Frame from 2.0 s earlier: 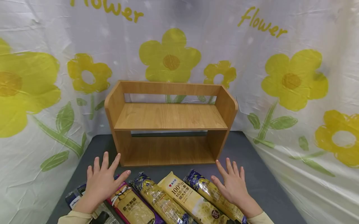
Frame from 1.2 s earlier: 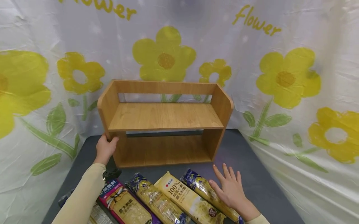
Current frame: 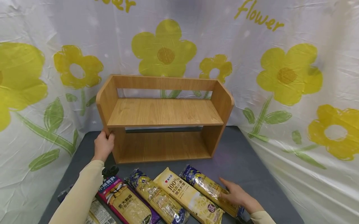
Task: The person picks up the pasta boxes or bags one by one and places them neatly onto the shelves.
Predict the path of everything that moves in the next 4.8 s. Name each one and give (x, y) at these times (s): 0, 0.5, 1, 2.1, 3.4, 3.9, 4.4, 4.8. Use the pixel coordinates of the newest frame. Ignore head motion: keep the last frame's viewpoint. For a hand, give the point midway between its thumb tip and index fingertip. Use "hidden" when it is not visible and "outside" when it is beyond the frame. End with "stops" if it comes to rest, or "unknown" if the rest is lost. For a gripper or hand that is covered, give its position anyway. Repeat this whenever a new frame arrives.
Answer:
blue and yellow spaghetti bag: (212, 190) (212, 191) (208, 191) (205, 188) (132, 120) (121, 115) stops
right hand: (214, 185) (214, 191) (214, 195) (212, 190) (132, 121) (121, 117) (121, 116) (149, 119)

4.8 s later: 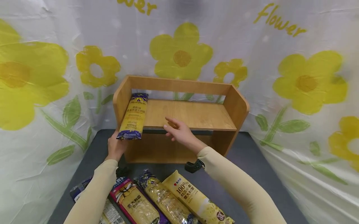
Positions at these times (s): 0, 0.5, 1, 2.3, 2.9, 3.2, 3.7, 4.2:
right hand: (162, 121) (218, 144) (226, 173) (204, 209) (203, 215) (202, 215) (204, 214) (205, 209)

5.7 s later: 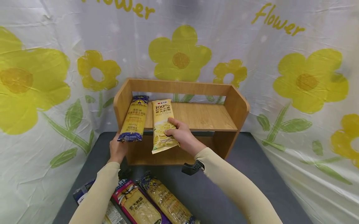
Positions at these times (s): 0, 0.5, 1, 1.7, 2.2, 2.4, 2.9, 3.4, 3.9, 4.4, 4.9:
cream 100% durum pasta bag: (164, 125) (158, 120) stops
right hand: (163, 125) (158, 120) (159, 121) (190, 135) (203, 160) (200, 172) (187, 191) (178, 196) (171, 207) (169, 212) (173, 213)

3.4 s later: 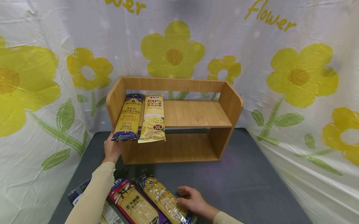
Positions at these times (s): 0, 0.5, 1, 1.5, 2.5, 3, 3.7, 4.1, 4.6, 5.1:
clear spaghetti bag with blue ends: (164, 199) (163, 200) (161, 200) (164, 200) (208, 189) (209, 163) (182, 121) (178, 117) stops
right hand: (174, 194) (168, 205) (166, 210) (170, 211) (210, 200) (212, 168) (180, 122) (176, 117) (175, 115) (180, 116)

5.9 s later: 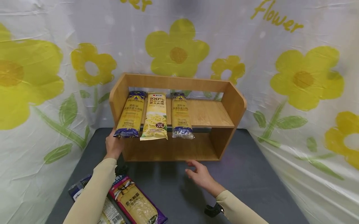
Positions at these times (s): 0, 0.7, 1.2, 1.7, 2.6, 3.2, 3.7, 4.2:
pink and purple spaghetti bag: (135, 200) (134, 200) (131, 201) (129, 203) (134, 199) (162, 200) (206, 199) (236, 180)
right hand: (182, 165) (140, 196) (134, 201) (129, 207) (135, 209) (162, 209) (203, 203) (232, 178)

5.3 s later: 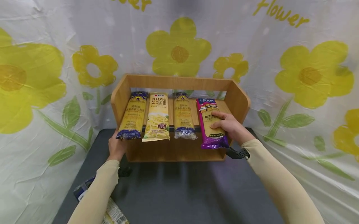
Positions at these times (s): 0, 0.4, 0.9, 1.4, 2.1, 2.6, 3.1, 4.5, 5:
pink and purple spaghetti bag: (211, 122) (207, 116) stops
right hand: (207, 119) (204, 112) (203, 111) (204, 110) (211, 117) (221, 138) (195, 172) (105, 213) unknown

